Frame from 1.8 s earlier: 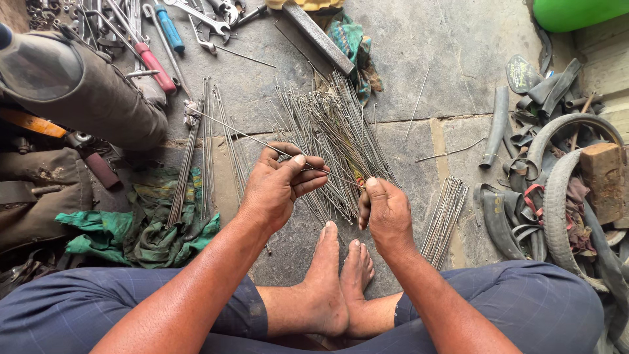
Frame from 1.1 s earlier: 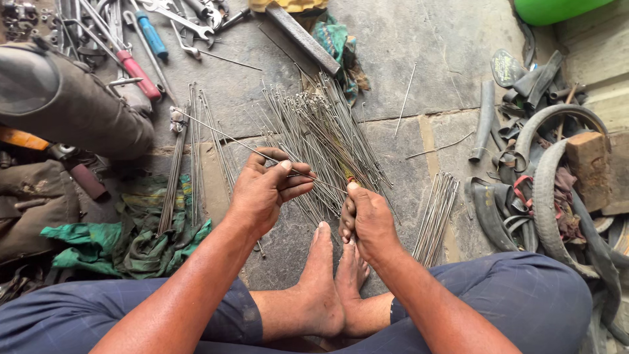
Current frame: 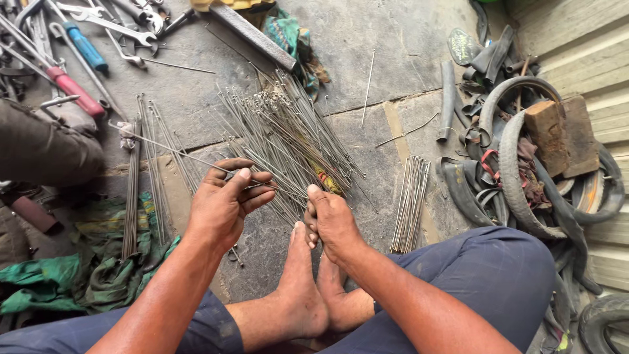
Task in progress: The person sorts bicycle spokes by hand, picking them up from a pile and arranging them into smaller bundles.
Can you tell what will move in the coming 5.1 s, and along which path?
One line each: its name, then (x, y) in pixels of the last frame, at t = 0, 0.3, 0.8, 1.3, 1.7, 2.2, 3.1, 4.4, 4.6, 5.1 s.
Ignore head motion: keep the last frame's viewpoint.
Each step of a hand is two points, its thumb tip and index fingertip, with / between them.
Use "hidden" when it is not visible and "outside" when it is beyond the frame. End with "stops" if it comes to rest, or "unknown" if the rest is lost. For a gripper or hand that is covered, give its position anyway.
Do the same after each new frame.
single steel bicycle spoke: (208, 164) (206, 160) (207, 161) (216, 155) (227, 154) (236, 164) (243, 169) (239, 181) (235, 159) (229, 172)
left hand: (245, 170)/(246, 163) (245, 170)/(249, 158) (224, 151)/(222, 166) (241, 158)/(240, 172) (248, 162)/(245, 176) (257, 170)/(251, 184) (264, 179)/(255, 193) (251, 180)/(244, 186) (256, 178)/(246, 185) (252, 184)/(243, 190)
right hand: (312, 187)/(313, 211) (312, 188)/(316, 213) (300, 204)/(302, 197) (311, 203)/(299, 197) (313, 196)/(301, 192) (307, 203)/(310, 193) (301, 198)/(298, 190) (273, 15)/(283, 3) (254, 62)/(254, 53) (255, 205)/(249, 201)

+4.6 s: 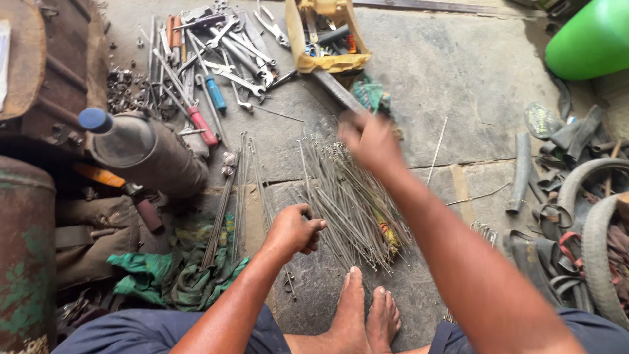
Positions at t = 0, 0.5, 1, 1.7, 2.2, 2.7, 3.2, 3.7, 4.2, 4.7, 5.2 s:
single steel bicycle spoke: (310, 202) (302, 212) hidden hidden (273, 213) (275, 213) (277, 210) (272, 223) (275, 222) (275, 222) hidden
left hand: (325, 221)/(315, 226) (320, 225)/(311, 230) (313, 231)/(307, 237) (319, 227)/(311, 231) (322, 232)/(312, 231) (323, 230)/(314, 229) (320, 225)/(310, 225) (305, 214)/(299, 215) (292, 215)/(285, 218) (303, 222)/(297, 225) (303, 222)/(296, 225)
right hand: (343, 127)/(343, 119) (321, 245)/(315, 241) (434, 239)/(436, 236) (425, 253)/(425, 246) (437, 251)/(430, 242) (452, 272)/(452, 278) (442, 235)/(445, 231) (334, 260)/(345, 253) (316, 240)/(329, 227) (318, 229)/(325, 225) (332, 206)/(334, 212)

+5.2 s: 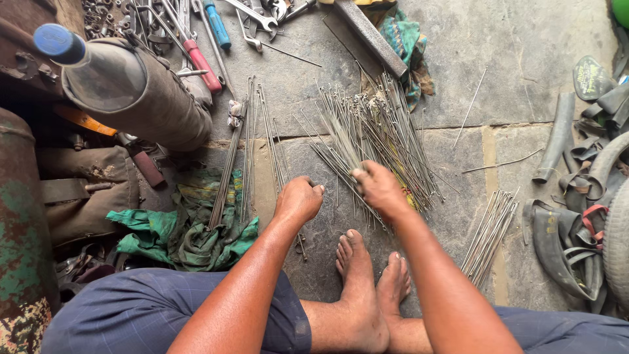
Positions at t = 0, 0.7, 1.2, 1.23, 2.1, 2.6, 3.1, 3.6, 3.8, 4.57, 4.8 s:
handful of steel bicycle spokes: (350, 157) (355, 166) (347, 182) (345, 183) (365, 217) (364, 214) (368, 212) (372, 213) (374, 213) (359, 200) (341, 193)
left hand: (322, 188)/(314, 190) (356, 176)/(363, 153) (343, 188)/(347, 175) (341, 187)/(347, 176) (362, 184)/(366, 177) (361, 183)/(362, 177) (357, 183)/(360, 174) (358, 184)/(359, 172) (358, 184)/(360, 172) (337, 172)/(338, 173) (255, 118)/(261, 115)
right hand: (354, 172)/(354, 178) (334, 187)/(327, 183) (331, 193)/(329, 201) (330, 193)/(328, 198) (368, 227)/(349, 223) (371, 224)/(352, 218) (371, 223)/(358, 214) (370, 224)/(360, 217) (371, 223)/(361, 219) (357, 213)/(353, 215) (336, 190)/(334, 189)

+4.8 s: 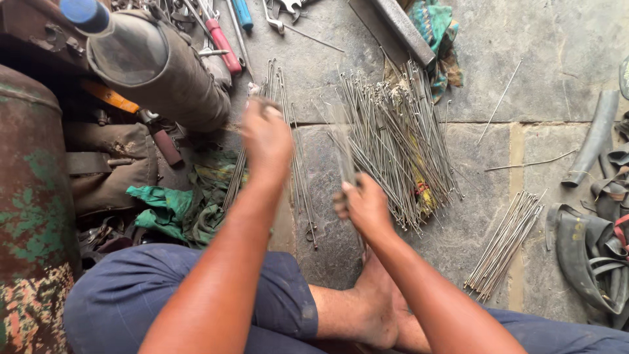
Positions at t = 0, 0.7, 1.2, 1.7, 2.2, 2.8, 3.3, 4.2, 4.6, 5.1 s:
handful of steel bicycle spokes: (350, 187) (315, 158) (378, 185) (386, 210) (385, 216) (336, 165) (333, 167) (364, 186) stops
left hand: (267, 104)/(273, 102) (257, 93)/(266, 90) (343, 150)/(353, 137) (380, 175)/(385, 161) (381, 179)/(387, 170) (328, 138)/(325, 125) (324, 141)/(322, 126) (357, 153)/(365, 138) (353, 151)/(363, 138) (358, 154)/(367, 146)
right hand: (346, 183)/(343, 182) (313, 166)/(310, 168) (376, 194)/(367, 192) (389, 221)/(372, 216) (392, 218)/(368, 212) (373, 245)/(353, 235) (380, 221)/(366, 218) (368, 234)/(354, 225) (369, 231)/(356, 224) (374, 224)/(352, 226)

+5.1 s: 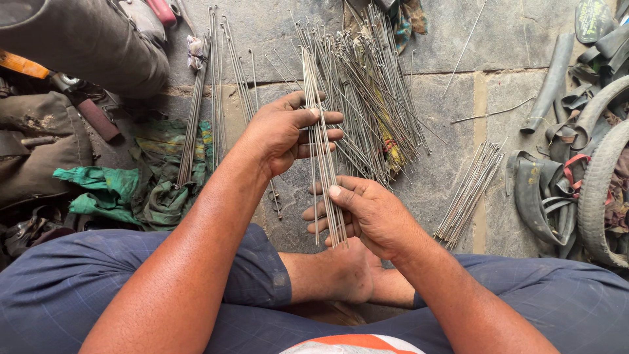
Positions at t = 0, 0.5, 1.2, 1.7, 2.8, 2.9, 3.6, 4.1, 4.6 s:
handful of steel bicycle spokes: (323, 149) (324, 151) (328, 152) (314, 145) (308, 148) (308, 148) (299, 144) (261, 120) (240, 106)
left hand: (314, 111)/(325, 102) (315, 111)/(323, 98) (317, 121)/(319, 103) (323, 109)/(317, 110) (322, 109)/(315, 113) (322, 109)/(319, 112) (315, 110)/(313, 112) (270, 74)/(268, 81) (262, 74)/(259, 77)
right hand: (333, 185)/(313, 189) (331, 193)/(317, 197) (341, 189)/(327, 192) (339, 192)/(329, 195) (337, 191)/(322, 194) (336, 191)/(319, 192) (340, 183)/(321, 182) (342, 187)/(329, 186) (342, 193)/(332, 192)

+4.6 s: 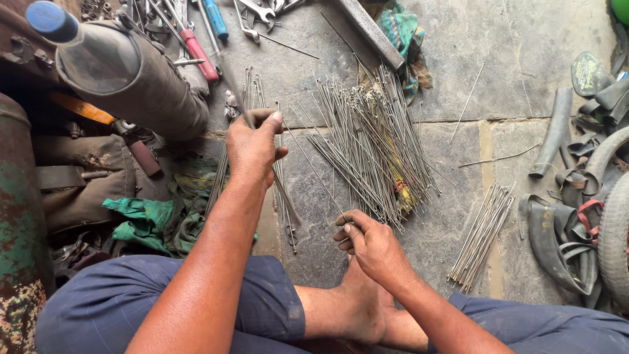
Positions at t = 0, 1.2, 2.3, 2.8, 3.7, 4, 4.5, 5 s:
handful of steel bicycle spokes: (258, 143) (318, 151) (302, 162) (303, 161) (320, 196) (343, 161) (347, 174) (358, 183)
left hand: (279, 115)/(276, 117) (347, 146)/(352, 146) (326, 137)/(323, 143) (326, 137)/(326, 143) (331, 162)/(342, 162) (345, 162)/(347, 159) (344, 180)/(347, 179) (361, 192)/(366, 201)
right hand: (348, 226)/(338, 224) (355, 197)/(338, 198) (351, 200)/(338, 194) (350, 196)/(336, 190) (337, 156)/(339, 151) (348, 135)/(336, 136) (345, 166)/(340, 164) (364, 159)/(354, 156)

